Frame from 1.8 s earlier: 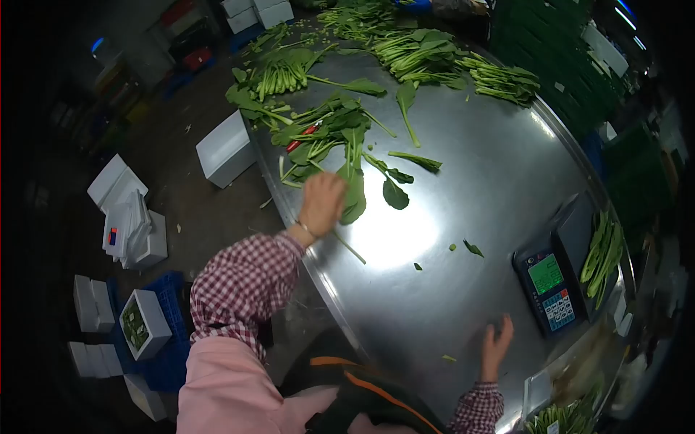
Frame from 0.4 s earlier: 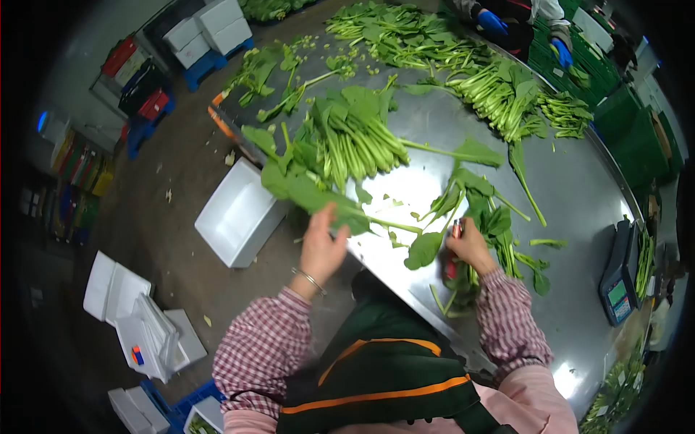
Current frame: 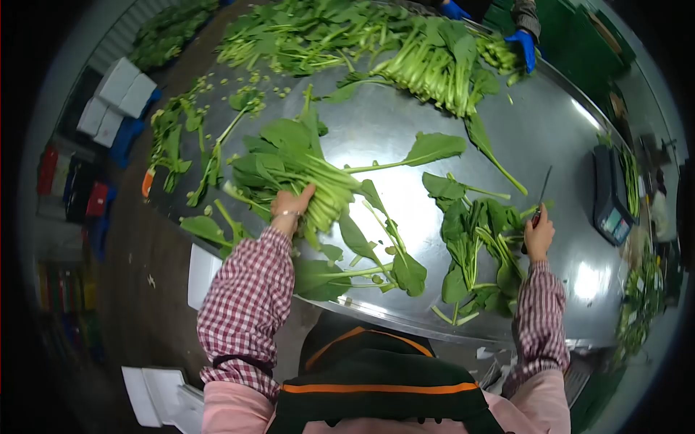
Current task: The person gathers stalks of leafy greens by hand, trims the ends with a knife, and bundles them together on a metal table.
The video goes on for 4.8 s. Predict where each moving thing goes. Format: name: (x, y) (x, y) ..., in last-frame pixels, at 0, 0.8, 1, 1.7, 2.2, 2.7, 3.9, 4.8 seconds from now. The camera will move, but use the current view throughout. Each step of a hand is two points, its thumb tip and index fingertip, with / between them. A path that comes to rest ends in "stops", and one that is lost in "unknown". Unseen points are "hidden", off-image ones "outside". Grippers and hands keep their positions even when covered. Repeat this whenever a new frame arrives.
curved knife with red handle: (540, 206) (502, 281) (495, 272) (462, 234) (439, 287) (424, 256) (421, 250) (377, 157)
bunch of leafy green stalks: hidden hidden hidden hidden (348, 213) (336, 196) (284, 159) (315, 184)
pile of untrimmed leafy greens: (295, 174) (346, 111) (346, 111) (334, 180) (344, 177) stops
heap of loose green leaves: (478, 244) (478, 244) (306, 244) (286, 258) stops
left hand: (313, 186)/(282, 193) (265, 197)/(284, 188) (284, 102)/(288, 82) (314, 229)/(357, 203) (385, 253)/(396, 236) (361, 202)/(355, 179) (252, 96)/(257, 81) (325, 198)/(345, 166)
right hand: (533, 222)/(542, 203) (487, 287)/(493, 281) (353, 257)/(358, 249) (453, 244)/(465, 237) (416, 300)/(436, 285) (412, 259)/(425, 242) (408, 249)/(415, 238) (343, 203)/(356, 168)

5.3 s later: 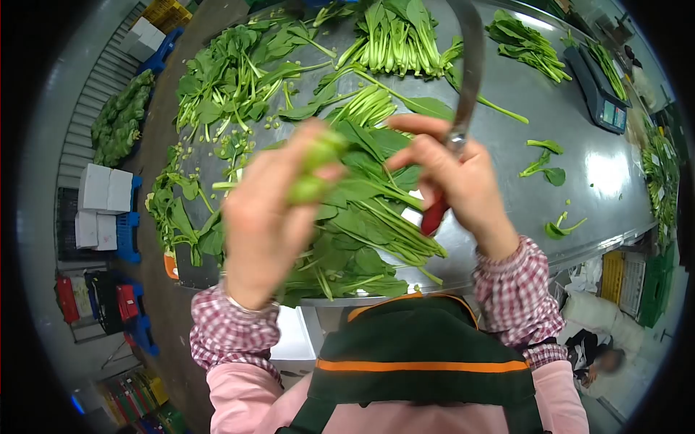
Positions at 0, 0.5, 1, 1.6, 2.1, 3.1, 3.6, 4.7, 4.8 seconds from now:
curved knife with red handle: (462, 125) (452, 195) (480, 167) (446, 230) (432, 238) (533, 234) (458, 198) (505, 189) (495, 192)
bunch of leafy green stalks: (315, 174) (329, 212) (356, 232) (276, 224) (384, 252) (395, 227) (387, 231) (258, 239) (274, 245)
left hand: (339, 195)/(325, 124) (391, 227)/(412, 179) (391, 229)/(381, 195) (288, 186)/(272, 150) (409, 249)/(410, 231) (412, 247)/(412, 199) (409, 242)/(407, 209) (221, 219)/(213, 178) (264, 243)/(265, 187)
right hand: (409, 144)/(398, 129) (442, 218)/(439, 202) (469, 179)/(473, 161) (437, 244)/(442, 232) (451, 231)/(446, 198) (466, 239)/(467, 204) (423, 240)/(420, 211) (458, 215)/(457, 195) (450, 216)/(450, 189)

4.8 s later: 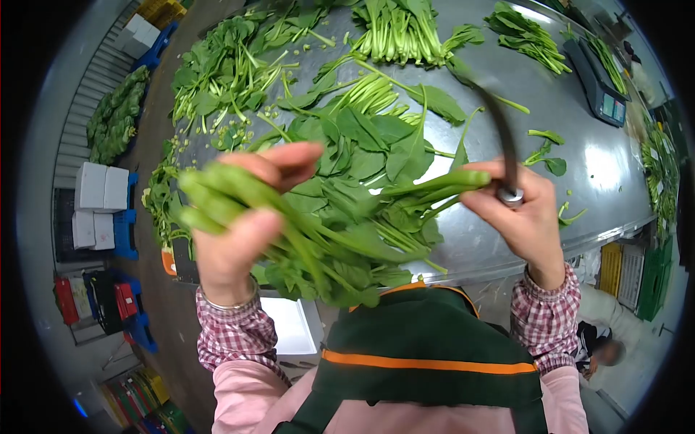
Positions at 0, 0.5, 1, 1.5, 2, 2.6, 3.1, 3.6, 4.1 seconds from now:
curved knife with red handle: (509, 174) (482, 183) (453, 120) (434, 114) (440, 244) (452, 216) (453, 163) (444, 156) (441, 131)
bunch of leafy green stalks: (282, 228) (379, 243) (327, 231) (307, 219) (235, 249) (395, 277) (304, 218) (280, 229) (303, 222)
left hand: (271, 225)/(272, 165) (404, 275)/(408, 236) (334, 241)/(337, 209) (307, 204)/(279, 162) (175, 247)/(167, 201) (404, 305)/(426, 266) (312, 218)/(308, 187) (306, 241)/(300, 204) (320, 222)/(324, 167)
right hand: (464, 198)/(463, 171) (469, 178)/(455, 125) (447, 136)/(457, 125) (370, 152)/(368, 129) (424, 245)/(426, 231) (471, 203)/(445, 164) (436, 166)/(440, 145) (429, 157)/(425, 145) (415, 169)/(406, 111)

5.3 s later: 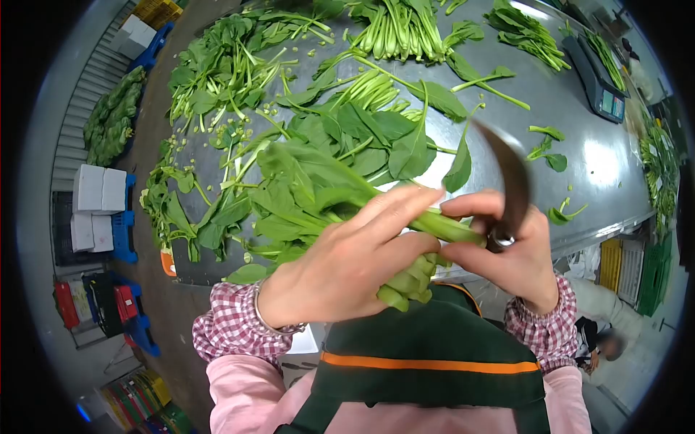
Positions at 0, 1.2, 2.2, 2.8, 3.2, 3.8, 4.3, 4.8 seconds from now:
curved knife with red handle: (510, 212) (431, 202) (591, 125) (577, 199) (528, 181) (480, 224) (442, 213) (446, 227)
bunch of leafy green stalks: (380, 255) (247, 251) (549, 115) (543, 75) stops
bunch of leafy green stalks: hidden hidden hidden hidden hidden (396, 206) (372, 251) (383, 210)
pile of untrimmed leafy greens: (353, 136) (353, 136) (353, 136) (353, 136) (353, 136) (353, 136) (353, 136) (358, 117)
left hand: (404, 280)/(432, 245) (201, 252)/(183, 178) (529, 89)/(512, 72) (524, 188)/(522, 186) (309, 257)/(311, 251) (396, 203)/(400, 193) (388, 233)/(408, 224) (398, 112)/(392, 101)
right hand: (451, 250)/(449, 206) (428, 207)/(425, 193) (601, 97)/(592, 97) (570, 206)/(577, 199) (513, 175)/(512, 163) (468, 234)/(464, 219) (438, 228)/(434, 209) (447, 242)/(445, 229)

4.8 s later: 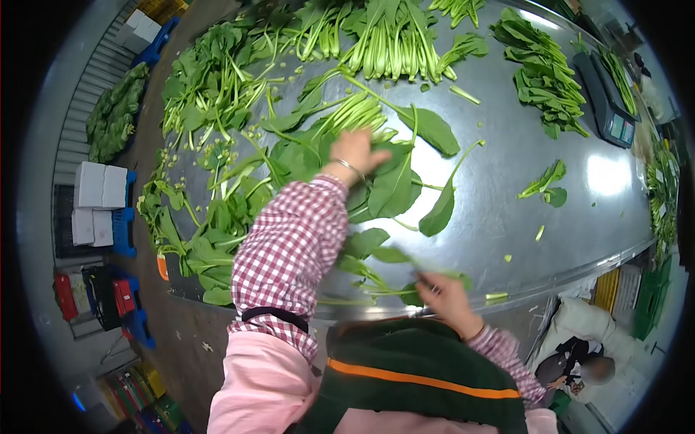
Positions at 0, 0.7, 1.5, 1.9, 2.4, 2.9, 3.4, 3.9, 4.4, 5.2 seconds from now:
curved knife with red handle: (421, 273) (490, 248) (422, 226) (433, 189) (454, 235) (430, 268) (443, 242) (443, 277) (448, 245) (467, 276)
bunch of leafy green stalks: (349, 267) (369, 219) (354, 291) (241, 263) (265, 295) (348, 296) (219, 280) (251, 263) (288, 243) (335, 242)
pile of untrimmed leafy greens: (337, 152) (321, 160) (321, 160) (321, 160) (321, 160) (321, 160) (321, 160) (340, 122) (325, 234) (335, 240)
left hand: (380, 148)/(376, 134) (415, 232)/(421, 216) (374, 266)/(385, 258) (193, 228)/(217, 201) (287, 268)/(281, 244) (369, 305)/(370, 287) (194, 234)/(180, 221) (351, 139)/(339, 111) (359, 280)/(380, 252) (387, 253)/(382, 237)
right hand: (421, 288)/(421, 274) (477, 257)/(468, 252) (394, 250)/(386, 231) (418, 204)/(419, 187) (430, 247)/(433, 244) (414, 265)/(406, 239) (441, 247)/(451, 229) (424, 290)/(429, 301) (450, 219)/(433, 209) (446, 288)/(449, 272)

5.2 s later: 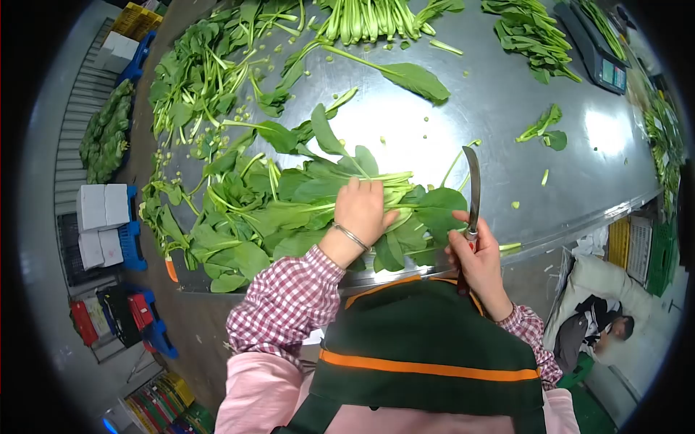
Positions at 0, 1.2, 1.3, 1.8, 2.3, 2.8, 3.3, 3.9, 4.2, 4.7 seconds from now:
curved knife with red handle: (474, 217) (442, 222) (507, 168) (501, 198) (483, 144) (420, 213) (451, 232) (408, 206) (404, 182) (360, 76)
bunch of leafy green stalks: (331, 201) (373, 220) (328, 204) (382, 172) (270, 187) (214, 235) (366, 240) (353, 258) (345, 232) (208, 250)
pile of untrimmed leafy greens: (331, 201) (340, 218) stops
left hand: (387, 205)/(379, 189) (378, 206)/(381, 182) (344, 166)/(345, 157) (432, 167)/(423, 161) (242, 146)/(223, 122) (177, 198)/(178, 165) (392, 255)/(375, 222) (374, 231)/(383, 215) (360, 245)/(346, 219) (188, 223)/(212, 187)
right hand: (453, 232)/(454, 215) (435, 216)/(424, 199) (495, 174)/(493, 147) (488, 205)/(489, 185) (457, 151)/(461, 136) (415, 233)/(411, 217) (429, 231)/(423, 208) (388, 250)/(380, 197) (382, 236)/(386, 204) (315, 108)/(325, 62)

